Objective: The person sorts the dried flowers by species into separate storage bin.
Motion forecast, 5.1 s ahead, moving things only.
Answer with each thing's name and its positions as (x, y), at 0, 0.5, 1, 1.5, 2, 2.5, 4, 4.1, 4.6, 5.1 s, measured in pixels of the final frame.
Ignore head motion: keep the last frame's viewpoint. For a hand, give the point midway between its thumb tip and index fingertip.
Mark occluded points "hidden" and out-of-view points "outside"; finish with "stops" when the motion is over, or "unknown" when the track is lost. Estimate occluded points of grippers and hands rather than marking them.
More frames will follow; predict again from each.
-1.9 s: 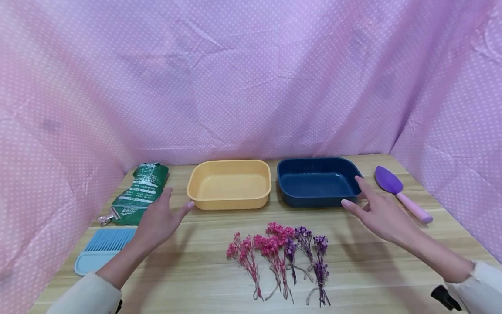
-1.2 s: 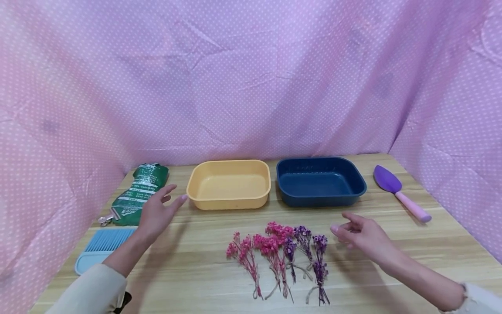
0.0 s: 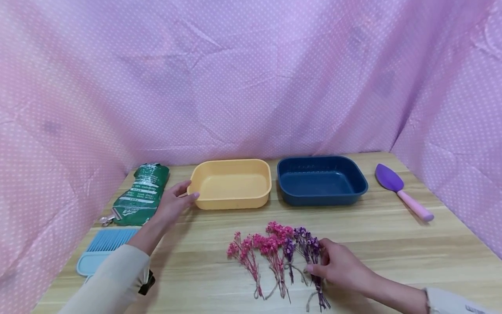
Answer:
purple dried flower bunch: (317, 269) (323, 262) (327, 260) (325, 255) (324, 257) (321, 260) (326, 252) (324, 250) (323, 262) (317, 245)
right hand: (311, 267) (319, 260) (323, 256) (321, 253) (320, 255) (312, 254) (320, 255) (319, 252) (317, 265) (314, 244)

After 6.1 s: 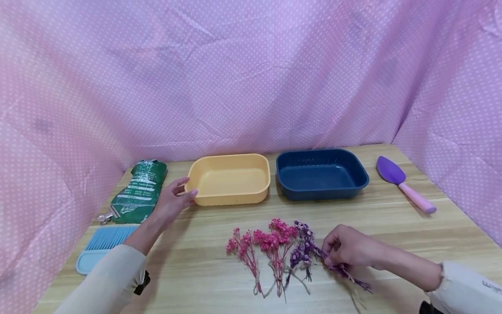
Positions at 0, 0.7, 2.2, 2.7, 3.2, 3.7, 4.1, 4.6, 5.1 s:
purple dried flower bunch: (328, 243) (331, 252) (332, 222) (304, 208) (285, 187) (254, 158) (246, 163) (241, 170) (230, 182)
purple dried flower bunch: (305, 225) (303, 241) (306, 252) stops

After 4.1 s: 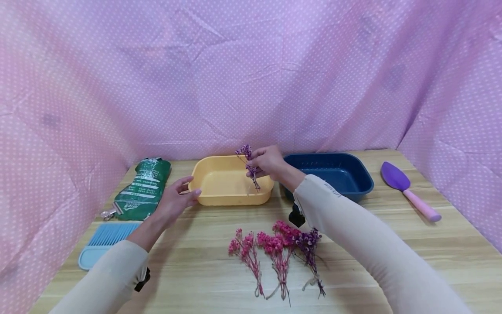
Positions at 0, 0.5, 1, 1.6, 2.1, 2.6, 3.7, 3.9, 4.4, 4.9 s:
purple dried flower bunch: (250, 164) (245, 170) (234, 182) stops
purple dried flower bunch: (309, 256) (309, 256) (309, 256) (309, 256) (309, 256) (309, 256) (305, 260) (304, 260) (310, 256) (312, 238)
right hand: (245, 162) (244, 166) (241, 166) (280, 184) (303, 204) (314, 229) (311, 270) (307, 272) (317, 271) (310, 249)

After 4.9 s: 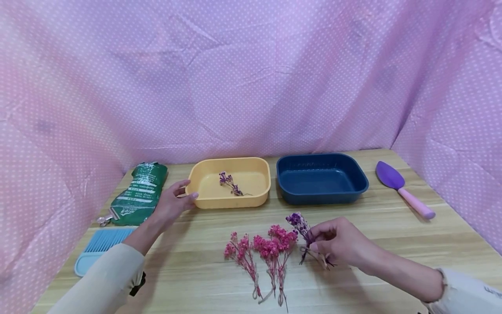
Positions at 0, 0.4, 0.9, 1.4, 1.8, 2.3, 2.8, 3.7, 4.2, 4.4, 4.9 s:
purple dried flower bunch: (308, 237) (298, 220) (263, 183) (251, 158) (249, 165) (242, 178) (242, 183) stops
right hand: (307, 248) (295, 227) (263, 192) (248, 168) (246, 174) (244, 177) (246, 172) (290, 200) (317, 228) (314, 239) (305, 257)

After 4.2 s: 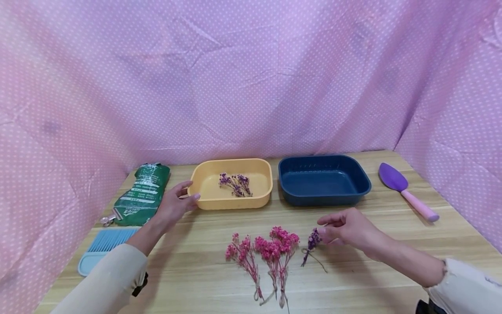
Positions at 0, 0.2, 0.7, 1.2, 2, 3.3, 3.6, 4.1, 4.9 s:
small purple dried flower bunch: (312, 243) (312, 243) (310, 250) (313, 245) (305, 210) (250, 173) (249, 176) (242, 188) (242, 188)
right hand: (318, 230) (315, 241) (306, 258) (318, 259) (303, 214) (248, 176) (246, 178) (247, 176) (263, 170)

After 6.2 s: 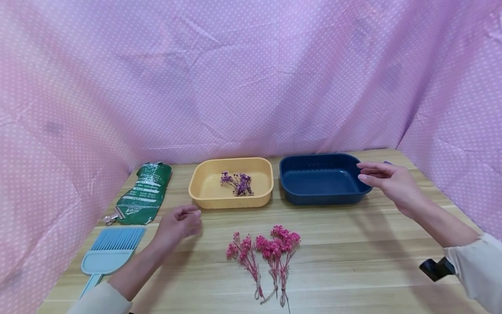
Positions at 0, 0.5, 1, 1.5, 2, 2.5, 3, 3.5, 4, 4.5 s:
pink dried flower bunch: (247, 258) (247, 258) (247, 258) (250, 259) (257, 254) (254, 249) (253, 247) (255, 249) (251, 226) (260, 217)
left hand: (194, 211) (208, 234) (219, 250) (231, 263) (242, 251) (253, 259) (246, 258) (242, 261) (249, 240) (258, 228)
right hand: (359, 172) (366, 175) (361, 181) stops

